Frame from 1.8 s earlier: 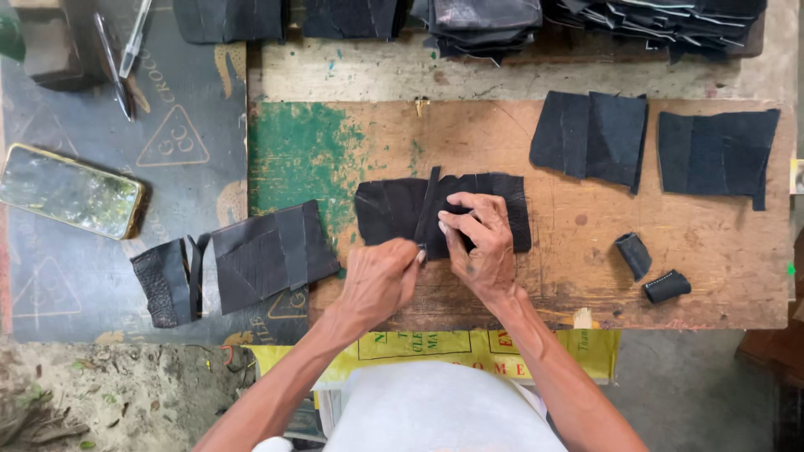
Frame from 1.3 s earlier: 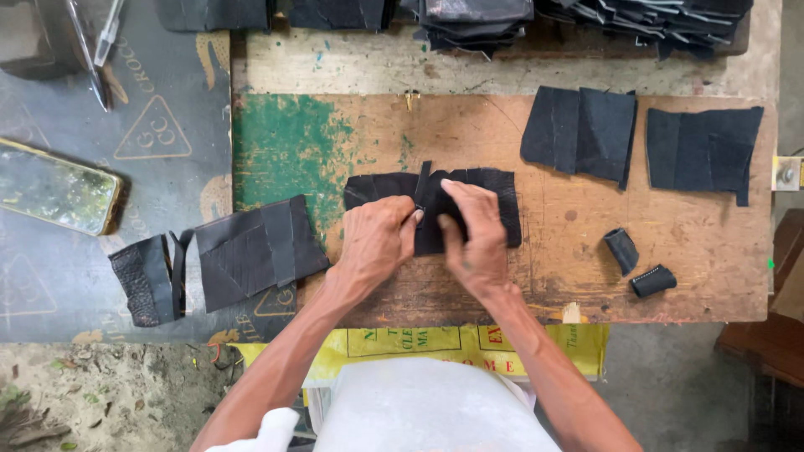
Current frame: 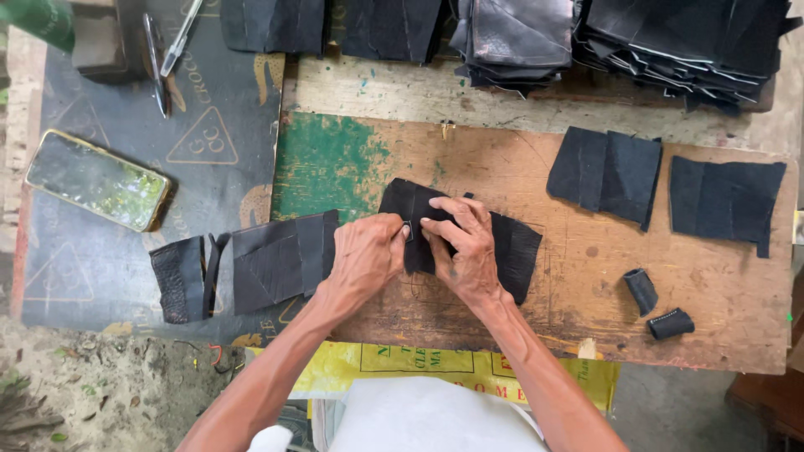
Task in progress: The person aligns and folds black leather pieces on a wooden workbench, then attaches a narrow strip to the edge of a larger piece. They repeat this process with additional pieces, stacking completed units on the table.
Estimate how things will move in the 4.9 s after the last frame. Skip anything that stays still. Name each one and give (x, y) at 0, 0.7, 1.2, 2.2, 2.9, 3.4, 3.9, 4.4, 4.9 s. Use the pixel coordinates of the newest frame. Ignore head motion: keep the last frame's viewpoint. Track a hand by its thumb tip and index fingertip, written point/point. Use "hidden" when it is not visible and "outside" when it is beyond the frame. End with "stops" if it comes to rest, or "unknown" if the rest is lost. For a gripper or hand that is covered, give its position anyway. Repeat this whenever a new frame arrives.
long black leather panel with attached strip: (457, 237) (459, 235) (456, 239) (457, 237) (457, 237) (459, 237) (460, 232) (462, 233) (498, 217)
small black square scrap: hidden hidden (390, 245) hidden hidden (363, 192) (340, 169) stops
left hand: (411, 215)/(397, 226) (414, 211)/(397, 220) (387, 256)/(376, 254) (407, 215)/(391, 229) (404, 234)/(389, 244) (367, 196)/(356, 206) (401, 192)/(375, 183) (424, 223)/(412, 186) (457, 176)/(473, 158)
right hand: (428, 233)/(427, 222) (429, 233)/(426, 224) (439, 225)/(433, 209) (428, 232)/(429, 222) (428, 229)/(428, 222) (408, 281)/(403, 239) (466, 280)/(464, 252) (460, 279)/(458, 251) (544, 247)/(573, 220)

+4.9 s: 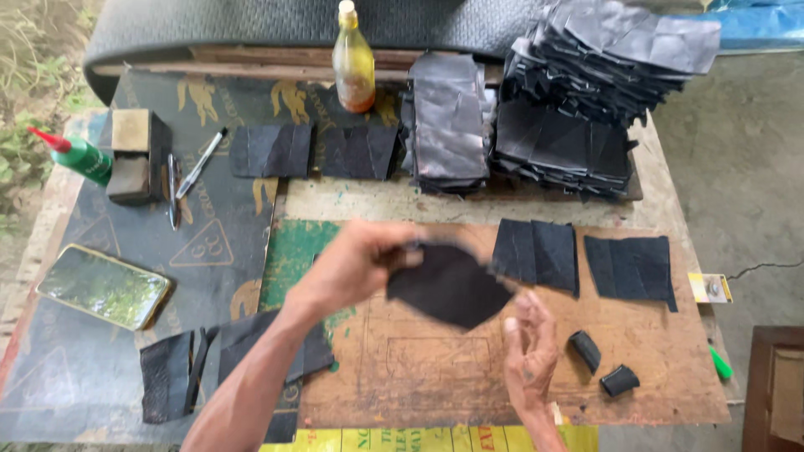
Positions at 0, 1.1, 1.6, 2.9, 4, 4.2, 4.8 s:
long black leather panel with attached strip: (448, 285) (447, 114) (435, 148) stops
wide black patchwork leather piece: (274, 348) (274, 348) (274, 348) (282, 340) (434, 317) stops
textured black leather piece: (166, 375) (166, 375) (166, 375) (166, 375) (186, 356) (184, 357) (217, 350)
narrow black leather strip: (199, 368) (199, 368) (199, 368) (199, 368) (199, 368) (197, 357) (231, 345)
left hand: (417, 259)/(427, 244) (441, 163)/(444, 171) (379, 202)/(377, 185) (283, 336)/(287, 302) (212, 356)/(151, 355) (214, 357)/(139, 351) (254, 355)/(228, 337)
right hand: (505, 319)/(524, 292) (497, 328)/(501, 318) (503, 320)/(505, 327) (464, 331)/(459, 316) (455, 346)/(437, 343) (443, 373)/(422, 366) (432, 381)/(420, 368)

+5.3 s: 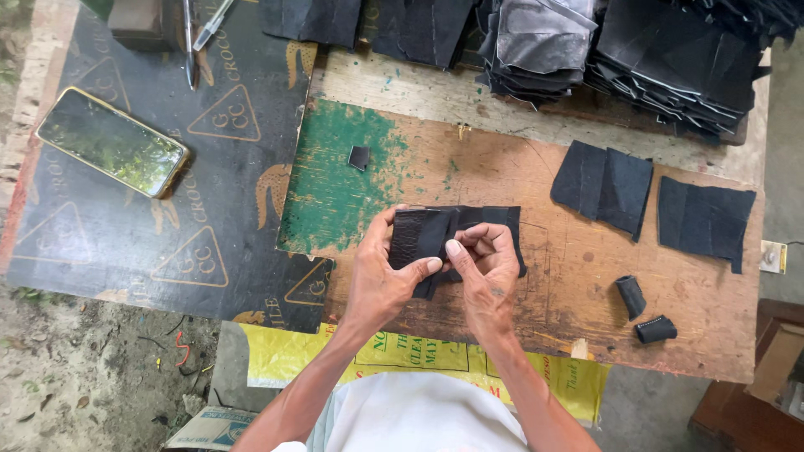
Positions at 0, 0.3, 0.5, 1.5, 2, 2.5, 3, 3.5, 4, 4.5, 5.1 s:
textured black leather piece: (418, 240) (420, 244) (420, 240) (435, 232) (434, 208) (431, 200) (411, 222) (433, 260) stops
narrow black leather strip: (445, 249) (446, 251) (443, 253) (484, 260) (463, 284) (455, 277) (465, 271) (463, 266) (466, 263) (463, 260) (459, 258)
left hand: (440, 263)/(410, 207) (440, 265)/(417, 216) (433, 256)/(431, 225) (444, 256)/(446, 222) (457, 236)/(445, 193) (453, 229)/(440, 185) (424, 245)/(421, 206) (433, 285)/(442, 242) (437, 281)/(446, 239) (439, 279)/(444, 233) (439, 277)/(443, 231)
right hand: (452, 244)/(463, 234) (454, 252)/(460, 239) (448, 260)/(451, 231) (480, 260)/(487, 231) (456, 292)/(459, 251) (453, 293)/(454, 259) (461, 293)/(467, 242) (455, 295)/(467, 239) (457, 290)/(469, 233) (457, 286)/(469, 229) (452, 286)/(464, 227)

